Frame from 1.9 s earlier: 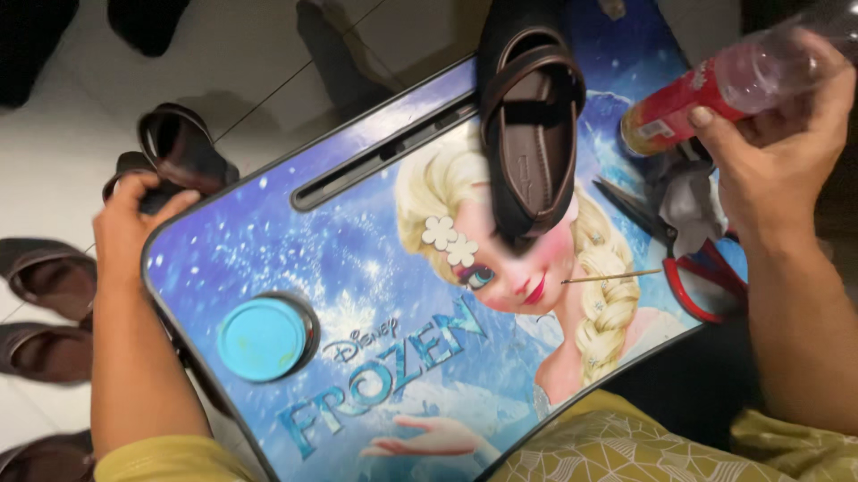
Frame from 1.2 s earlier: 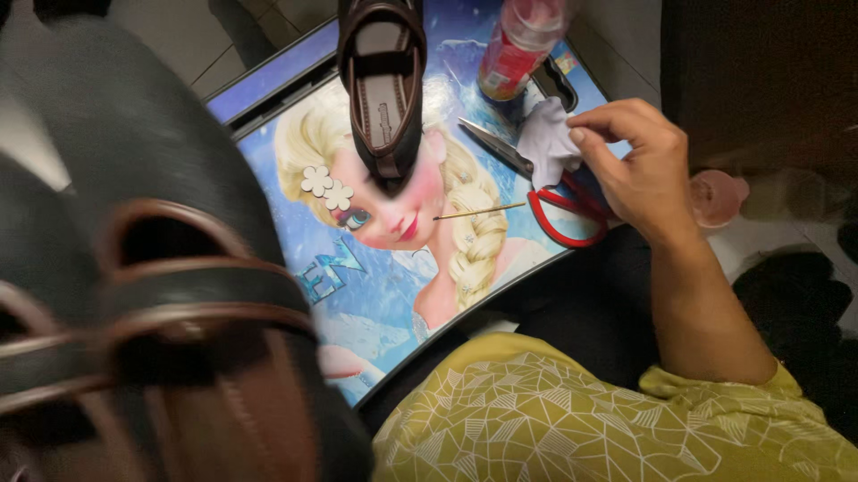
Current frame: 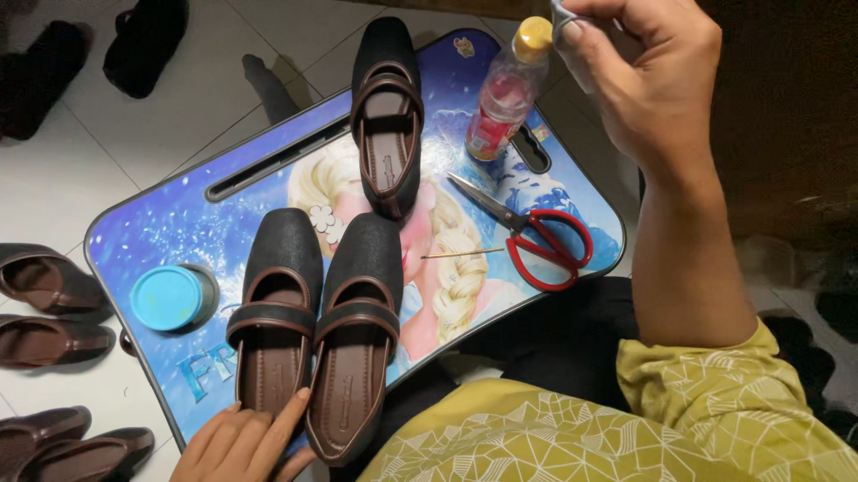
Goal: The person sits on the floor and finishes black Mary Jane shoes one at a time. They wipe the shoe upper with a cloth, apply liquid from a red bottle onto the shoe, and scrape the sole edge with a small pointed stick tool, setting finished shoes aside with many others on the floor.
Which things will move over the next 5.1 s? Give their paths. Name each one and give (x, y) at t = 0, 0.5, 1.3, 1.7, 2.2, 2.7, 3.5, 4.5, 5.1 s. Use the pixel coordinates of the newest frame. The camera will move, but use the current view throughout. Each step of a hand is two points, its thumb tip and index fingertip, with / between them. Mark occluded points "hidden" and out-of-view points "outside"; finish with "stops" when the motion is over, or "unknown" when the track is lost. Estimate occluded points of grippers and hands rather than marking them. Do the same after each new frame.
clear plastic bottle with red label and yellow cap: (507, 91) (524, 101) (470, 161) stops
small pale grey cloth: (566, 27) hidden hidden hidden (370, 289) (393, 340) hidden hidden (606, 348)
black Mary Jane shoe with brown trim: (355, 332) (355, 332) (355, 332) (353, 325) (353, 330) (394, 334) (445, 342) (438, 327) (400, 332)
left hand: (309, 455)/(302, 393) (336, 460)/(292, 411) (327, 464)/(334, 453) (328, 442)/(342, 414) (367, 435)/(350, 404) (380, 394)/(422, 352) (451, 438)/(428, 349) (384, 380)/(425, 352) (346, 379)/(395, 335)
right hand: (574, 30)/(571, 8) (601, 44)/(610, 45) (522, 150)/(511, 120) (479, 193)/(467, 166) (397, 296)/(376, 290) (422, 357)/(398, 347) (489, 390)/(436, 333) (467, 454)/(461, 461) (612, 343)/(602, 316)

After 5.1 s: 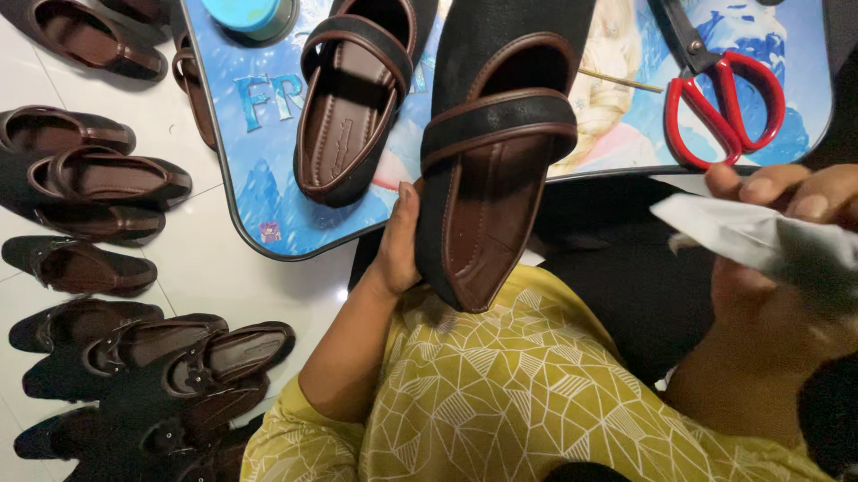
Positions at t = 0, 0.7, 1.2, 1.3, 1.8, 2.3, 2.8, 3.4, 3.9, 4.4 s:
small pale grey cloth: (757, 238) (563, 277) (509, 298) (562, 242) (584, 158) (493, 209) (516, 215) (671, 156) (635, 157) (683, 158)
black Mary Jane shoe with brown trim: (503, 134) (527, 139) (496, 134) (510, 138) (512, 198) (508, 202) (501, 200) (454, 233) (477, 278) (478, 269)
left hand: (405, 183)/(467, 164) (466, 208)/(461, 139) (477, 242)/(444, 158) (483, 257)/(451, 172) (474, 275)/(466, 208) (456, 266)/(458, 213) (444, 260)/(456, 216) (414, 260)/(443, 237) (396, 271)/(435, 281) (399, 280)/(440, 283)
right hand: (778, 232)/(789, 193) (560, 283)/(547, 266) (532, 293)/(514, 275) (555, 263)/(547, 242) (574, 180)/(568, 156) (533, 209)/(520, 186) (542, 217)/(536, 195) (664, 157)/(670, 137) (633, 145)/(638, 129) (640, 168)/(652, 131)

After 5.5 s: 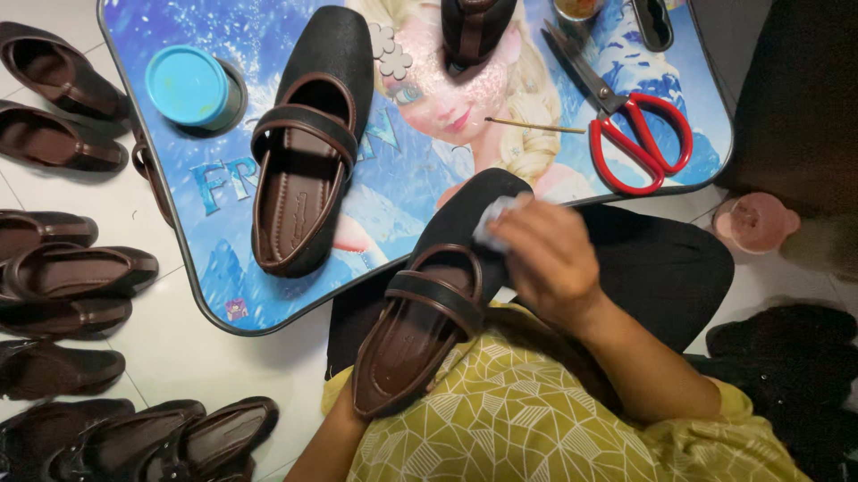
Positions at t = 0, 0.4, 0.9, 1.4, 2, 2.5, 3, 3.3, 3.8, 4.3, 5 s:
small pale grey cloth: (497, 221) (556, 159) (520, 177) (431, 251) (477, 261) (588, 280) (578, 291) (574, 283) (569, 274) (555, 265) (527, 249)
black Mary Jane shoe with brown trim: (437, 292) (435, 290) (417, 276) (391, 257) (414, 244) (468, 221) (468, 223) (534, 196) (390, 218) (478, 208) (479, 196)
left hand: (385, 298)/(446, 326) (381, 306)/(439, 333) (338, 311)/(425, 330) (370, 320)/(406, 340) (390, 317)/(431, 298) (409, 294)/(469, 280) (435, 304)/(434, 255) (442, 365)/(401, 255) (383, 318)/(371, 248) (437, 308)/(427, 239) (448, 291)/(441, 232)
right hand: (496, 247)/(483, 227) (571, 174)/(566, 152) (516, 197)/(518, 163) (449, 266)/(427, 257) (486, 263)/(466, 245) (587, 292)/(568, 269) (570, 281)/(570, 261) (526, 294)/(533, 281) (553, 268)/(544, 251) (490, 232)/(483, 215) (535, 316)/(521, 289)

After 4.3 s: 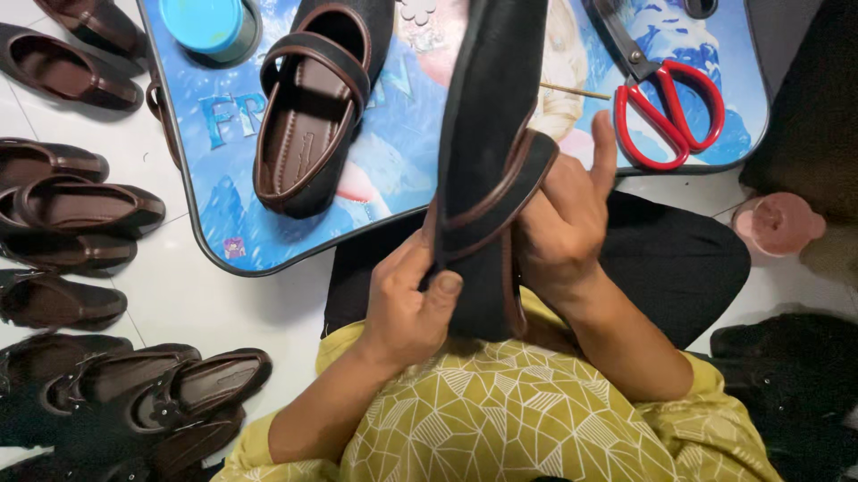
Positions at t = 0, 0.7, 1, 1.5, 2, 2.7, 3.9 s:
small pale grey cloth: (563, 241) (536, 214) (547, 161) (524, 192) (526, 192) (539, 191) (518, 180)
black Mary Jane shoe with brown trim: (489, 167) (493, 156) (488, 169) (498, 182) (503, 196) (509, 219) (499, 227)
left hand: (438, 265)/(434, 198) (450, 252)/(450, 194) (442, 262)/(441, 203) (461, 266)/(457, 204) (461, 266)/(462, 212) (450, 268)/(466, 223) (452, 271)/(465, 228)
right hand: (499, 194)/(494, 173) (537, 285)/(525, 255) (559, 194)/(559, 153) (515, 234)/(503, 194) (518, 244)/(501, 207) (542, 221)/(549, 206) (521, 206)/(515, 196)

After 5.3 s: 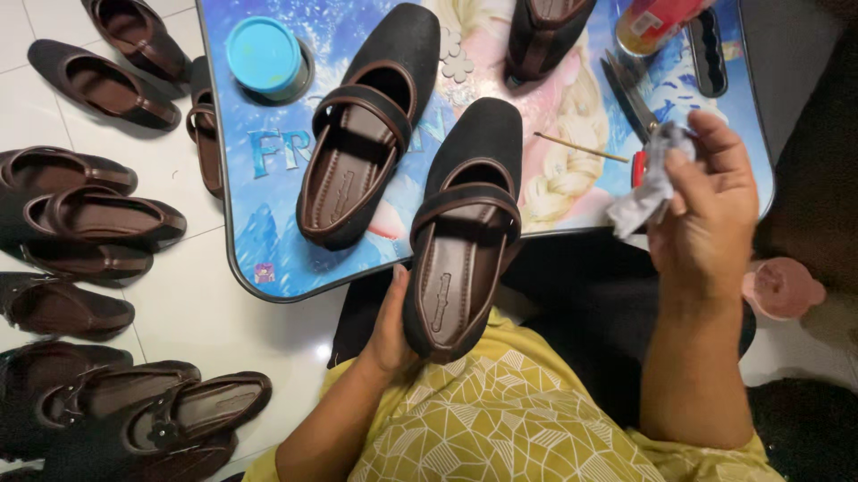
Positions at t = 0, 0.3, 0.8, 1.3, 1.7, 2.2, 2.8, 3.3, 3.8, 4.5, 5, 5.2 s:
clear plastic bottle with red label and yellow cap: (657, 20) (657, 20) (657, 20) outside (749, 36) (586, 79) stops
small pale grey cloth: (653, 181) (764, 83) outside (811, 21) (775, 120) hidden hidden (338, 312) (441, 218) (372, 282) (377, 263) (417, 290)
black Mary Jane shoe with brown trim: (465, 225) (466, 196) (453, 192) (447, 180) stops
black Mary Jane shoe with brown trim: (366, 125) (366, 125) (366, 125) (366, 125) (366, 125) (366, 125) (360, 142) (348, 175) (329, 193) (298, 191) (369, 215) (362, 274)
left hand: (402, 272)/(452, 267) (411, 247)/(415, 248) (388, 252)/(388, 218) (327, 268)/(314, 238) (223, 252)/(184, 221) (296, 209)/(287, 166) (374, 268)/(322, 258) (370, 303)/(332, 293) (346, 331)/(303, 331) (350, 324)/(314, 336) (392, 344)/(386, 356) (361, 455)/(290, 377)
right hand: (668, 155)/(692, 118) (818, 47)/(840, 18) outside outside outside/(829, 37) unknown

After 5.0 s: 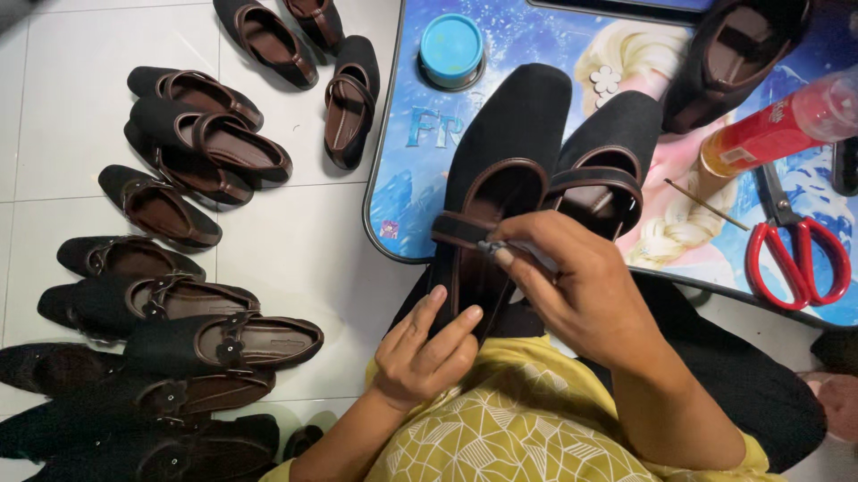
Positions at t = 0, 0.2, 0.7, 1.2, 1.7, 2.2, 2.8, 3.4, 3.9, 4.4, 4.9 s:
small pale grey cloth: (499, 249) (530, 284) (546, 319) (534, 239) (463, 268) (529, 282) (460, 288) (493, 296) (501, 337) (458, 349) hidden
black Mary Jane shoe with brown trim: (489, 208) (489, 253) (454, 305) (460, 286) (426, 240) (419, 241) (463, 262) (430, 249) (409, 237) (442, 202) (474, 236)
left hand: (465, 333)/(459, 342) (440, 418)/(397, 326) (447, 353)/(450, 234) (430, 234)/(449, 185) (374, 181)/(373, 141) (345, 191)/(383, 155) (419, 247)/(427, 178) (371, 224)/(378, 157) (304, 195)/(374, 153) (413, 255)/(419, 201) (414, 270)/(468, 251)
right hand: (507, 265)/(504, 242) (522, 290)/(514, 278) (549, 296)/(536, 285) (501, 238)/(496, 221) (487, 283)/(473, 267) (526, 295)/(519, 273) (483, 282)/(483, 269) (486, 301)/(490, 281) (505, 346)/(500, 331) (486, 364)/(478, 339) (510, 317)/(509, 304)

